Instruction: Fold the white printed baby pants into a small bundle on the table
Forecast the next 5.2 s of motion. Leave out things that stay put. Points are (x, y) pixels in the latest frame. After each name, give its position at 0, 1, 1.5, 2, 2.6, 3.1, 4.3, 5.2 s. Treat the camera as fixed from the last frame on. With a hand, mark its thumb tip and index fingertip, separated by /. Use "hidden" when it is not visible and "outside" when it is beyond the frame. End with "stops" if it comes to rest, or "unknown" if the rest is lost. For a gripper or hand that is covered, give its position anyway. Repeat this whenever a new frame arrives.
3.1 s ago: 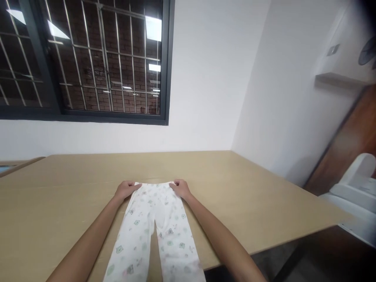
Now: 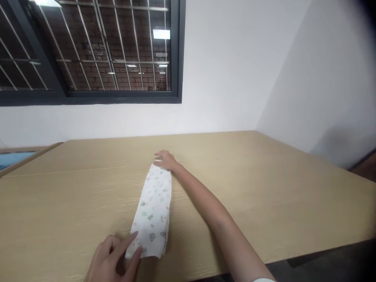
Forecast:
white printed baby pants: (154, 210) (172, 203) (172, 203) (172, 203) (172, 203) (173, 202) (175, 189) (176, 178)
left hand: (139, 247)/(139, 233) (185, 269)/(191, 250) unknown
right hand: (154, 162)/(154, 157) (159, 253)/(141, 238) (165, 180)/(159, 170) (164, 163)/(164, 156) (172, 186)/(167, 183) (187, 233)/(184, 230) unknown

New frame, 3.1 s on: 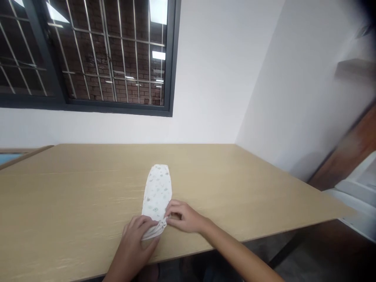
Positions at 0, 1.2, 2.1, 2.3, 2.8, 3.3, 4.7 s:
white printed baby pants: (157, 197) (160, 187) (162, 180) (162, 180) (162, 180) (162, 180) (162, 176)
left hand: (156, 234)/(158, 224) (159, 182)/(157, 186) (160, 167)/(162, 166) (165, 172)/(163, 168) (160, 177)/(160, 170) (151, 177)/(151, 172) (156, 173)/(156, 176)

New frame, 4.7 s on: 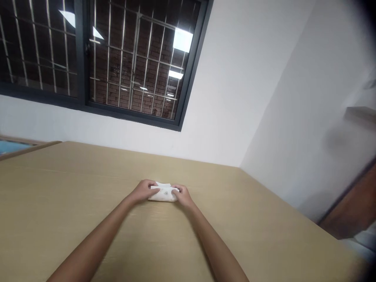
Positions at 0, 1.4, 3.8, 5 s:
white printed baby pants: (164, 193) (162, 189) hidden outside
left hand: (159, 189)/(158, 192) (164, 184)/(162, 180) unknown
right hand: (173, 191)/(170, 192) (162, 186)/(161, 180) unknown

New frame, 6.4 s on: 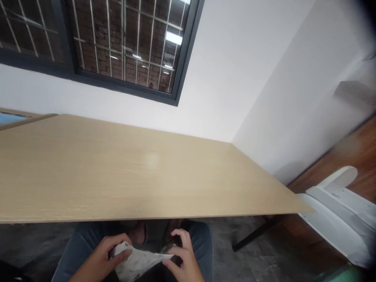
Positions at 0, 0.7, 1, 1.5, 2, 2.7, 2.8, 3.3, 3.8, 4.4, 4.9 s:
white printed baby pants: (139, 262) (155, 178) (157, 172) (156, 170) (154, 169) (154, 169) (156, 165) (143, 170) (139, 174) (156, 170) (156, 170)
right hand: (163, 259)/(165, 260) (174, 149)/(175, 152) (172, 151)/(172, 152) (171, 153)/(170, 151) (172, 152)/(171, 153) (173, 152)/(171, 151) (173, 151)/(171, 150) (153, 142)/(153, 140) (146, 146)/(145, 146) (149, 162)/(147, 160) (146, 184)/(137, 179)

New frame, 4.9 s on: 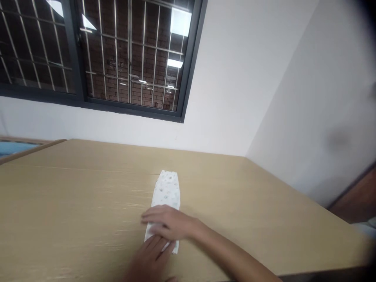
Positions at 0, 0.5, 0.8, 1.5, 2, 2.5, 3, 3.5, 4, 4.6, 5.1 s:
white printed baby pants: (165, 202) (165, 202) (165, 202) (165, 202) (165, 202) (164, 207) (167, 207) (169, 200) (168, 186) stops
left hand: (176, 275)/(176, 244) (168, 257)/(176, 244) (171, 263)/(176, 245) (173, 261)/(176, 238) (158, 251)/(167, 242) (161, 248)/(165, 234) (157, 235)/(162, 235) (160, 202)/(159, 206) (162, 172)/(159, 177) (170, 173)/(171, 173) (172, 180)/(168, 174)
right hand: (152, 228)/(141, 220) (156, 222)/(144, 207) (159, 193)/(153, 182) (162, 171)/(162, 164) (179, 218)/(169, 215) (175, 231)/(174, 233) (174, 254)/(173, 233) (176, 208)/(176, 207) (174, 174)/(174, 178) (167, 177)/(164, 176) (168, 184)/(166, 174)

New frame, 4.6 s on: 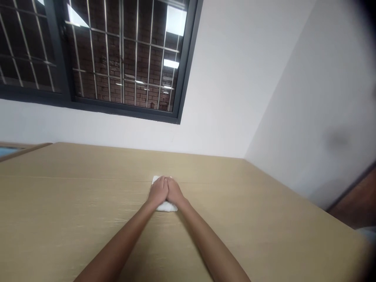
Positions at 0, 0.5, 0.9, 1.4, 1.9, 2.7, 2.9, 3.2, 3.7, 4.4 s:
white printed baby pants: (164, 196) (164, 196) (164, 196) (164, 196) (162, 195) (163, 189) stops
left hand: (165, 179)/(166, 179) (167, 187)/(163, 180) (161, 190)/(162, 182) (149, 190)/(149, 184) (158, 211)/(158, 204) (157, 183)/(158, 185) (158, 178)/(159, 179) (159, 175)/(160, 175) (167, 180)/(168, 179) (161, 182)/(161, 177)
right hand: (162, 185)/(158, 183) (163, 192)/(161, 180) (164, 190)/(163, 181) (172, 192)/(171, 183) (170, 212)/(168, 205) (171, 183)/(170, 183) (172, 178)/(170, 179) (172, 176)/(171, 174) (163, 185)/(161, 176) (166, 184)/(166, 175)

